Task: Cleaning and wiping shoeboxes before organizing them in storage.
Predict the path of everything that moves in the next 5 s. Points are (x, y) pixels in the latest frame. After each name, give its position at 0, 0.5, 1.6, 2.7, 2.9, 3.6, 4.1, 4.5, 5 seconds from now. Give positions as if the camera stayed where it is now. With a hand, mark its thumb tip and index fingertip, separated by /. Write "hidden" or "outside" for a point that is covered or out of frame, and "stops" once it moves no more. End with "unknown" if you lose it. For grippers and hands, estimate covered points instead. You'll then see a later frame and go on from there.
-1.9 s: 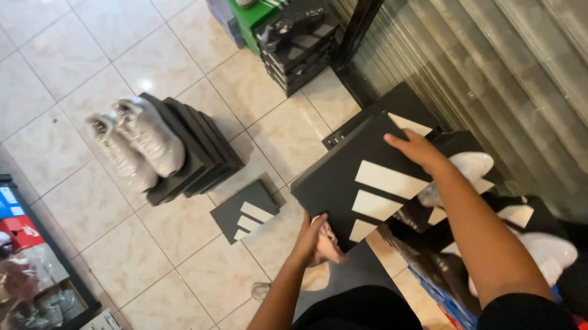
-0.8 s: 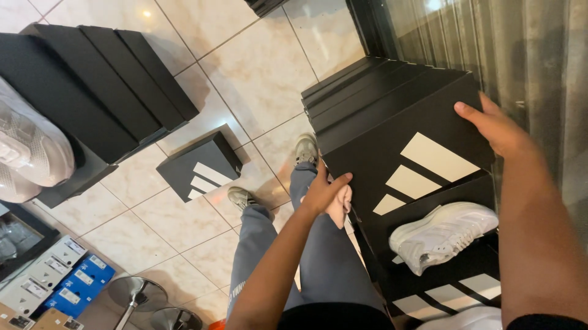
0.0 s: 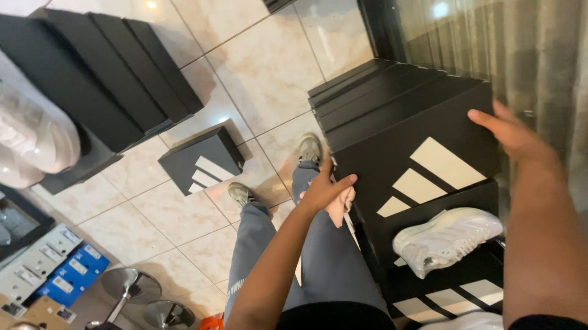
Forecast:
black Adidas shoebox: (415, 165) (344, 218) hidden hidden hidden hidden hidden hidden hidden
black Adidas shoebox: (201, 161) (201, 161) (214, 185) (215, 187) (213, 186) (214, 184) (218, 182) (218, 183) (234, 164)
pink cloth: (339, 205) (238, 242) (213, 177) (208, 198) (226, 171) (231, 156) (240, 156) (264, 198) (257, 152)
left hand: (351, 180)/(331, 153) (211, 229)/(227, 224) (185, 197)/(181, 190) (180, 197)/(178, 189) (180, 197)/(178, 188) (181, 193)/(180, 187) (184, 192)/(184, 186) (184, 192)/(183, 186) (203, 182)/(195, 172)
right hand: (472, 117)/(485, 105) (231, 266)/(229, 233) (211, 188)/(202, 183) (204, 213)/(194, 209) (224, 186)/(216, 178) (226, 171)/(217, 162) (235, 153)/(239, 137) (260, 184)/(268, 174) (257, 147)/(263, 137)

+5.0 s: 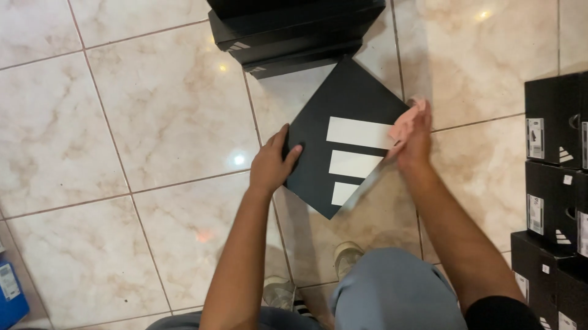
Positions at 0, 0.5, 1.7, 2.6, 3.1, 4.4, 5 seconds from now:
black Adidas shoebox: (345, 138) (348, 133) (358, 161) (366, 163) (371, 143) (284, 159) (297, 159)
pink cloth: (406, 125) (393, 133) (416, 186) (427, 186) (418, 165) (258, 107) (247, 109)
left hand: (297, 144)/(282, 125) (302, 145)/(290, 123) (334, 155)/(312, 119) (345, 158)/(333, 113) (369, 140)/(355, 107) (181, 152)/(187, 130) (195, 154)/(201, 137)
right hand: (425, 111)/(430, 100) (400, 127)/(406, 120) (411, 182)/(424, 172) (445, 177)/(429, 174) (426, 154)/(418, 140) (244, 139)/(232, 114) (238, 146)/(219, 127)

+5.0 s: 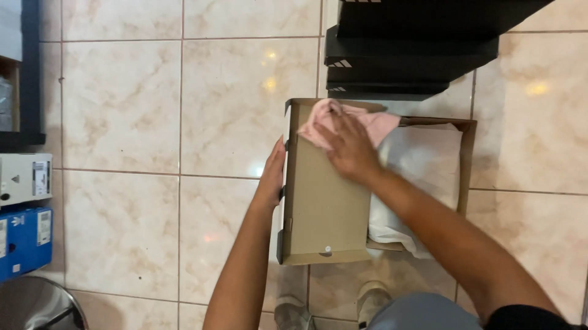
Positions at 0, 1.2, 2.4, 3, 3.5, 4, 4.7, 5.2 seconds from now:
black Adidas shoebox: (372, 182) (431, 199) (411, 207) (393, 217) (423, 306) hidden hidden hidden
pink cloth: (345, 124) (512, 294) (489, 232) (469, 262) outside hidden hidden hidden
left hand: (281, 151)/(287, 137) (403, 176)/(405, 152) (393, 178)/(401, 146) (349, 197)/(331, 181) (328, 293)/(306, 230) unknown
right hand: (324, 154)/(314, 133) (497, 254)/(485, 250) (471, 208)/(482, 208) (462, 236)/(457, 225) outside/(526, 315) unknown

